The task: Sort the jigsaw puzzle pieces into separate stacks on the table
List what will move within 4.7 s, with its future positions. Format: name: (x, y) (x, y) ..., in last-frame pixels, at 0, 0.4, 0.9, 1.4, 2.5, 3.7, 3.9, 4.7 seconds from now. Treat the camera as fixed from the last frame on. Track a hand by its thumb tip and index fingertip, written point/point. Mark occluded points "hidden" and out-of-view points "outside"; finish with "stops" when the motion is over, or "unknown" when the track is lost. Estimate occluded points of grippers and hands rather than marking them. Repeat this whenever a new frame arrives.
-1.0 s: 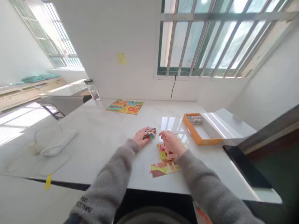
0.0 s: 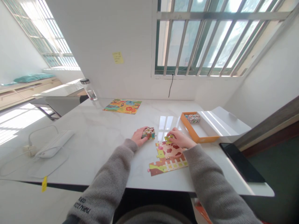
right hand: (170, 139)/(168, 137) (160, 137)/(162, 138) (156, 137)/(155, 135) (170, 135)/(163, 128) (173, 130)/(171, 126) (162, 134)/(158, 135) (161, 151)/(158, 139) (161, 141)/(160, 142)

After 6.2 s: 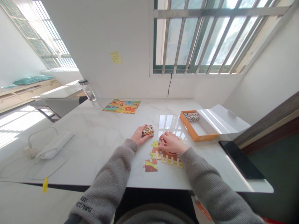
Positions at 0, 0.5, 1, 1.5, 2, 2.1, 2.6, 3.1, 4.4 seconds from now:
right hand: (159, 146)/(160, 139) (158, 137)/(158, 139) (158, 139)/(156, 138) (160, 164)/(157, 154) (155, 136)/(153, 135) (154, 135)/(153, 135) (155, 174)/(156, 163) (154, 141)/(154, 140) (160, 141)/(161, 144)

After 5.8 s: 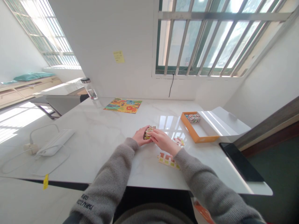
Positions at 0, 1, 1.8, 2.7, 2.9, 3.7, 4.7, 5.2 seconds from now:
partly assembled farm puzzle: (169, 159) (169, 159) (169, 159) (170, 160) (169, 162) (154, 154) hidden hidden
right hand: (152, 137)/(147, 135) (168, 146)/(167, 140) (165, 146)/(164, 141) (176, 154)/(174, 148) (174, 160)/(174, 152) (160, 147)/(155, 147) (160, 135)/(159, 132) (157, 134)/(155, 130)

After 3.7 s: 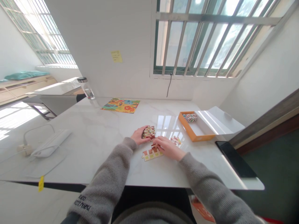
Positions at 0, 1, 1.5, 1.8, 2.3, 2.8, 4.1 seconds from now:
pink and white puzzle piece: (176, 141) (176, 141) (176, 141) (176, 141) (176, 141) (176, 141) (155, 139)
right hand: (158, 146)/(153, 147) (158, 135)/(157, 132) (155, 133)/(153, 130) (153, 140)/(149, 138) (148, 166)/(150, 157) (155, 140)/(155, 141) (154, 139)/(150, 137)

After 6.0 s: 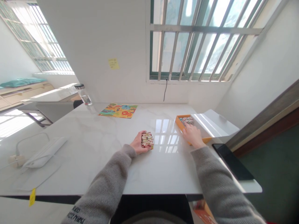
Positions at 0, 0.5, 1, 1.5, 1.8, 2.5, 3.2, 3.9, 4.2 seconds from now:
stack of puzzle pieces: hidden (146, 138) (138, 132) (138, 136) (142, 133) (155, 138) stops
orange puzzle box: (193, 129) (185, 129) (161, 136) (159, 141) (159, 141) (161, 141) stops
right hand: (185, 129)/(185, 126) (179, 134)/(175, 130) (171, 146)/(162, 144) (150, 145)/(147, 125) (151, 143)/(149, 122) (159, 146)/(157, 131) (161, 140)/(154, 135) (160, 144)/(161, 134) (159, 145)/(160, 135)

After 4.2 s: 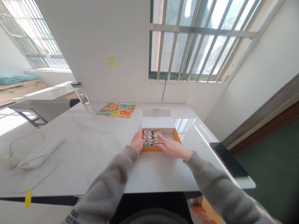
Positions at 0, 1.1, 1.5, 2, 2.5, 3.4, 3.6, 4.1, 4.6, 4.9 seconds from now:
stack of puzzle pieces: (158, 138) (157, 137) (157, 138) (173, 124) stops
orange puzzle box: (161, 140) (161, 140) (161, 140) (163, 139) (172, 132) (175, 128) (177, 126) stops
left hand: (143, 139)/(142, 129) (142, 140)/(142, 129) (142, 139)/(142, 129) (144, 138)/(144, 128) (155, 128)/(155, 121) (160, 132)/(161, 126) (157, 137)/(159, 132) (115, 127)/(114, 123) (101, 119)/(98, 116) (100, 115)/(97, 113)
right hand: (159, 144)/(159, 134) (151, 142)/(153, 142) (158, 137)/(155, 135) (178, 137)/(172, 129) (187, 130)/(184, 126) (172, 137)/(167, 133) (173, 136)/(168, 131) (141, 143)/(137, 139) (129, 125)/(129, 121) (129, 121)/(130, 115)

